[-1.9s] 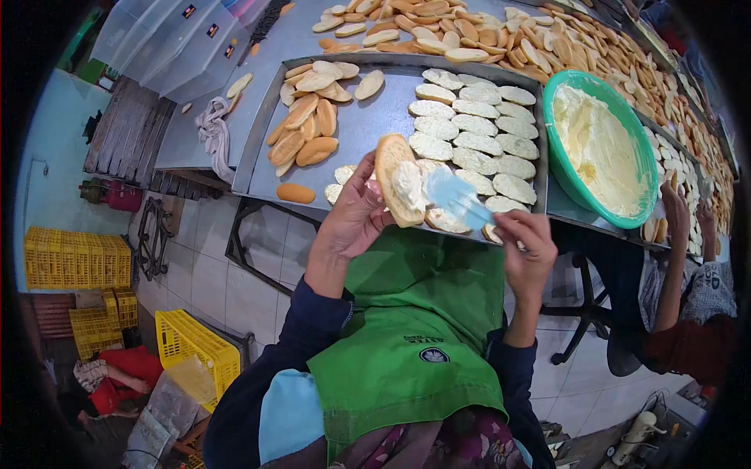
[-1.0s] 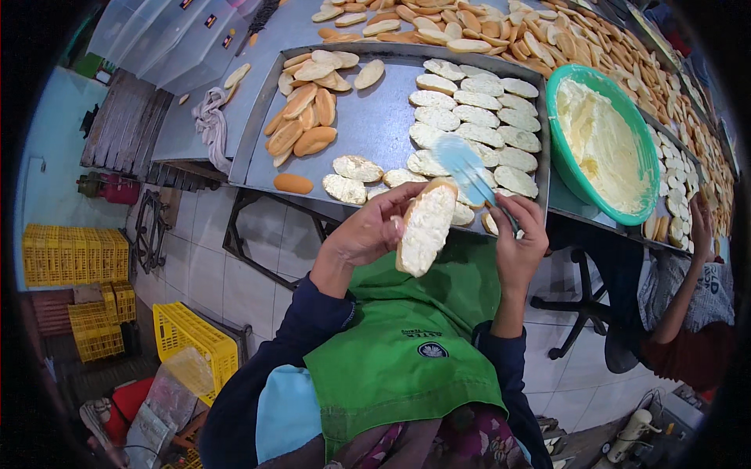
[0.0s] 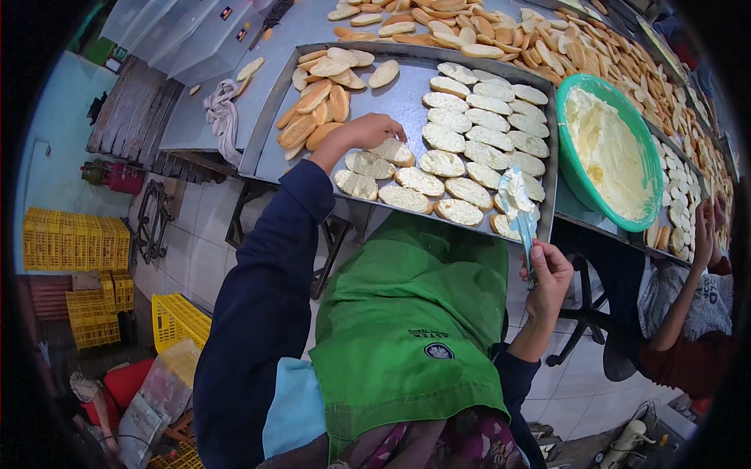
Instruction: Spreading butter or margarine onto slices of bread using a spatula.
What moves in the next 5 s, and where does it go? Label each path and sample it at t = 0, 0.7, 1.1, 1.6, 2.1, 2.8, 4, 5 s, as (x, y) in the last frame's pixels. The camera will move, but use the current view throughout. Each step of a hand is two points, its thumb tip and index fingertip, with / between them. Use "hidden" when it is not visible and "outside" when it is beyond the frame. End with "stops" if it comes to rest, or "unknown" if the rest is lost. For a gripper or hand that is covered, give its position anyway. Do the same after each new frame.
light blue spatula: (522, 211) (580, 191) (627, 163) (591, 155) (559, 163) (449, 185) (520, 183) (524, 187)
oval bread slice: (311, 177) (312, 178) (306, 164) (308, 157) (340, 153) (392, 160) (391, 129) (406, 135)
left hand: (392, 137)/(405, 138) (312, 180)/(308, 166) (302, 179)/(299, 159) (304, 175)/(305, 151) (338, 162)/(337, 137) (383, 175)/(382, 133) (391, 120)/(402, 117) (391, 122)/(397, 121)
right hand: (534, 248)/(529, 242) (576, 238)/(578, 229) (639, 186)/(640, 181) (609, 164)/(611, 160) (577, 206)/(574, 195) (491, 222)/(496, 206) (532, 226)/(538, 214) (535, 230)/(541, 220)

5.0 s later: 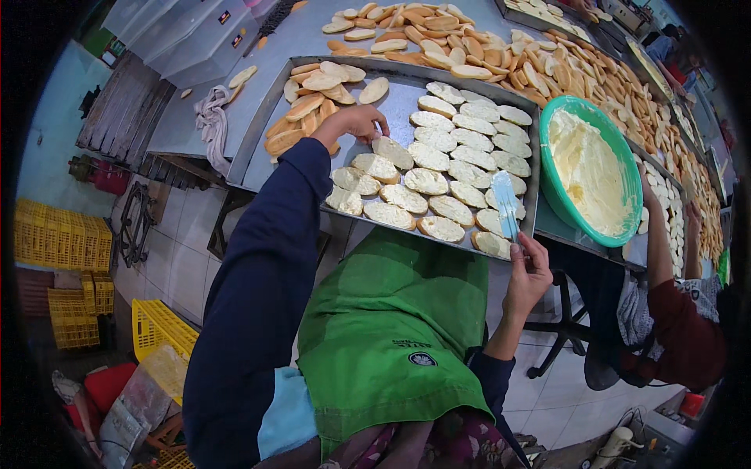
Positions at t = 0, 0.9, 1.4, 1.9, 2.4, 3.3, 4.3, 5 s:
light blue spatula: (506, 205) (602, 182) (580, 185) (527, 160) (373, 106) (585, 157) (418, 207) (432, 216)
oval bread slice: hidden (317, 147) (291, 126) (316, 130) (338, 166) (304, 171) (396, 195) (394, 193)
oval bread slice: hidden hidden (287, 133) (307, 146) (303, 161) (302, 138) stops
left hand: (378, 139)/(384, 138) (316, 161)/(318, 138) (294, 145)/(293, 129) (326, 155)/(316, 133) (316, 166)/(307, 146) (278, 176)/(300, 161) (371, 194)/(387, 164) (380, 197)/(382, 161)
right hand: (515, 247)/(522, 237) (609, 224)/(613, 212) (586, 236)/(589, 226) (490, 201)/(495, 187) (360, 163)/(371, 159) (600, 176)/(603, 175) (458, 241)/(458, 225) (461, 242)/(466, 229)

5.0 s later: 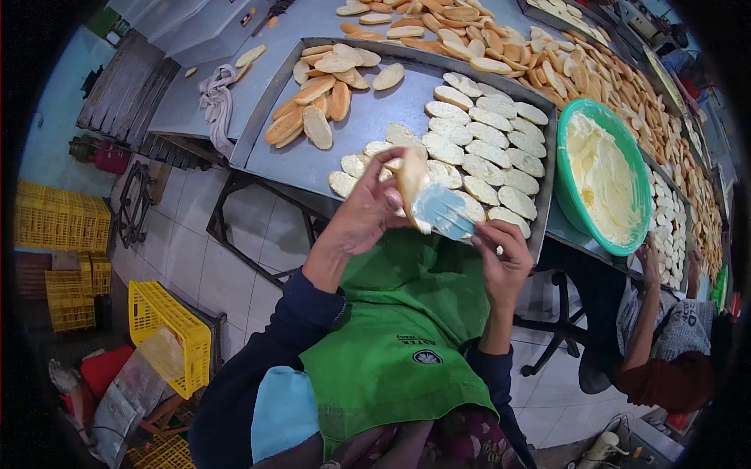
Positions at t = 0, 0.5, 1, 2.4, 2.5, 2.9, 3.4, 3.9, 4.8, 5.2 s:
light blue spatula: (446, 212) (480, 187) (517, 204) (610, 188) (603, 183) (592, 171) (453, 190) (438, 210) (511, 184) (518, 181)
oval bread slice: (414, 188) (419, 226) (302, 144) (309, 173) stops
oval bread slice: (317, 128) (317, 128) (317, 128) (313, 97) (294, 120) (323, 172) (424, 178) (399, 159) (318, 159) (264, 160)
left hand: (397, 190)/(399, 151) (402, 228)/(421, 184) (296, 152)/(289, 120) (307, 118)/(302, 110) (292, 120)/(286, 116) (290, 163)/(320, 149) (401, 179)/(415, 149) (386, 165)/(381, 134) (312, 160)/(310, 123) (262, 162)/(259, 139)
right hand: (474, 240)/(480, 228) (492, 230)/(494, 217) (519, 248)/(518, 239) (620, 201)/(622, 202) (614, 191)/(617, 190) (615, 189)/(610, 192) (485, 230)/(487, 218) (481, 239)/(486, 227) (505, 229)/(511, 215) (510, 230)/(516, 216)

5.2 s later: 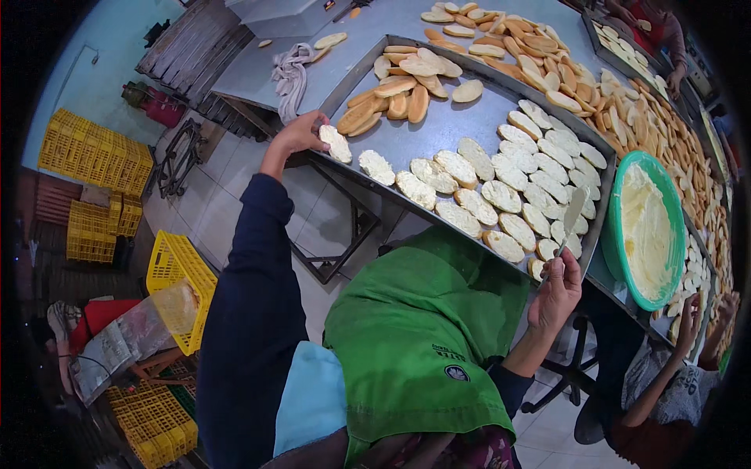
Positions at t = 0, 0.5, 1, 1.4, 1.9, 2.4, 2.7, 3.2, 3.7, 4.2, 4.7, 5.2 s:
light blue spatula: (571, 217) (568, 215) (556, 208) (562, 212) (507, 199) (514, 212) (501, 228) (537, 207) (570, 218) (573, 220) (573, 219) (563, 212)
oval bread slice: (364, 124) (364, 124) (364, 124) (372, 119) (479, 191) (477, 179) (477, 177) (475, 234) (315, 125) (325, 133) stops
oval bread slice: (356, 115) (367, 108) (344, 80) (354, 87) stops
oval bread slice: hidden hidden hidden hidden (365, 107) (365, 107) (365, 107) (365, 107) (365, 107) (365, 107) (369, 104) (377, 94)
left hand: (328, 145)/(329, 122) (364, 126)/(365, 100) (348, 83)/(334, 58) (370, 125)/(367, 106) (464, 179)/(481, 172) (459, 183)/(465, 147) (456, 178)/(465, 149) (457, 245)/(489, 201) (322, 133)/(304, 116) (319, 132)/(304, 128) (357, 110)/(356, 99) (378, 99)/(376, 89)
right hand: (556, 262)/(563, 250) (554, 261)/(561, 249) (545, 258)/(551, 246) (551, 261)/(554, 251) (516, 243)/(518, 233) (529, 252)/(537, 242) (523, 261)/(532, 250) (541, 249)/(549, 241) (563, 259)/(572, 251) (564, 261)/(574, 253) (566, 262)/(575, 255) (558, 260)/(562, 250)

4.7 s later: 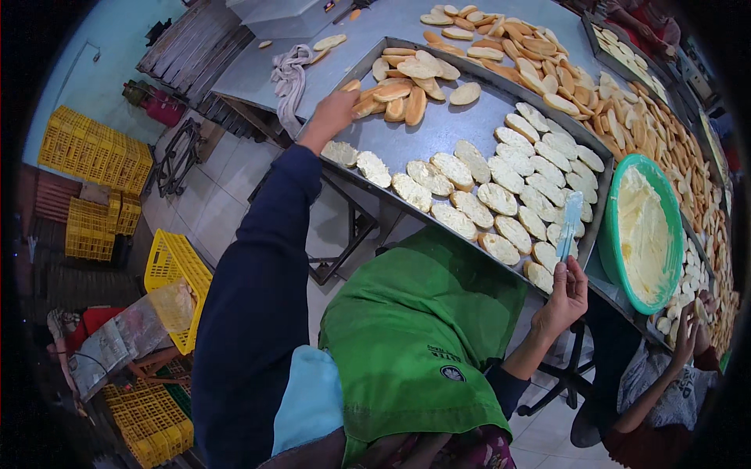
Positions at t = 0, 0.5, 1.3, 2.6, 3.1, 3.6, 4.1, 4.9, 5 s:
light blue spatula: (569, 223) (559, 215) (506, 211) (500, 227) (515, 201) (490, 253) (520, 215) (566, 221) (568, 221)
oval bread slice: (365, 107) (372, 97) (469, 188) (471, 189) (478, 232) (473, 224) (470, 213) (463, 130) (471, 119)
left hand: (354, 113)/(353, 102) (374, 102)/(372, 92) (452, 201)/(460, 147) (447, 200)/(455, 148) (460, 227)/(476, 194) (454, 220)/(471, 187) (455, 203)/(466, 184) (452, 122)/(459, 112) (470, 106)/(479, 100)
right hand: (561, 266)/(571, 258) (553, 264)/(558, 254) (531, 250)/(538, 240) (520, 267)/(528, 257) (534, 246)/(542, 238) (523, 281)/(519, 277) (534, 262)/(541, 250) (563, 272)/(573, 259) (563, 274)/(574, 262)

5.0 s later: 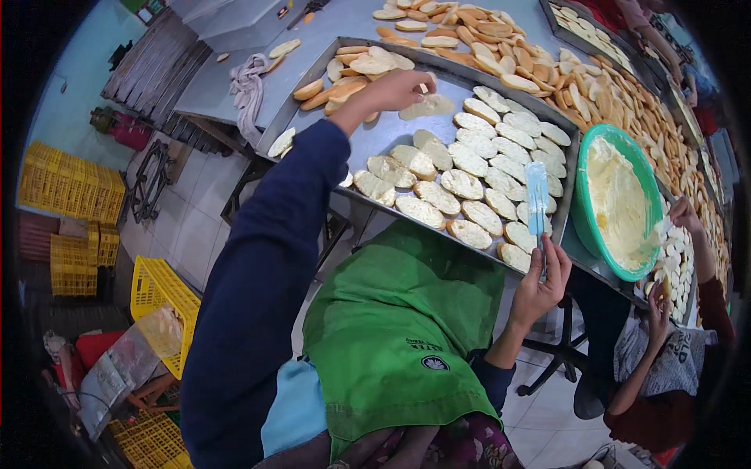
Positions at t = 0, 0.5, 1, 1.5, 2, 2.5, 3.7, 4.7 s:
light blue spatula: (536, 197) (576, 210) (608, 223) (615, 185) (619, 209) (564, 168) (476, 216) (533, 209)
oval bread slice: (426, 107) (428, 128) (435, 130) stops
oval bread slice: (421, 84) (421, 84) (421, 84) (436, 84) (431, 91) (463, 178) (463, 174) (370, 142)
left hand: (425, 95)/(435, 87) (426, 112)/(435, 117) (389, 96)/(376, 87) (420, 89)/(421, 77) (406, 82)/(414, 82) (405, 169)/(421, 152) (433, 176)/(438, 141) (366, 155)/(366, 116)

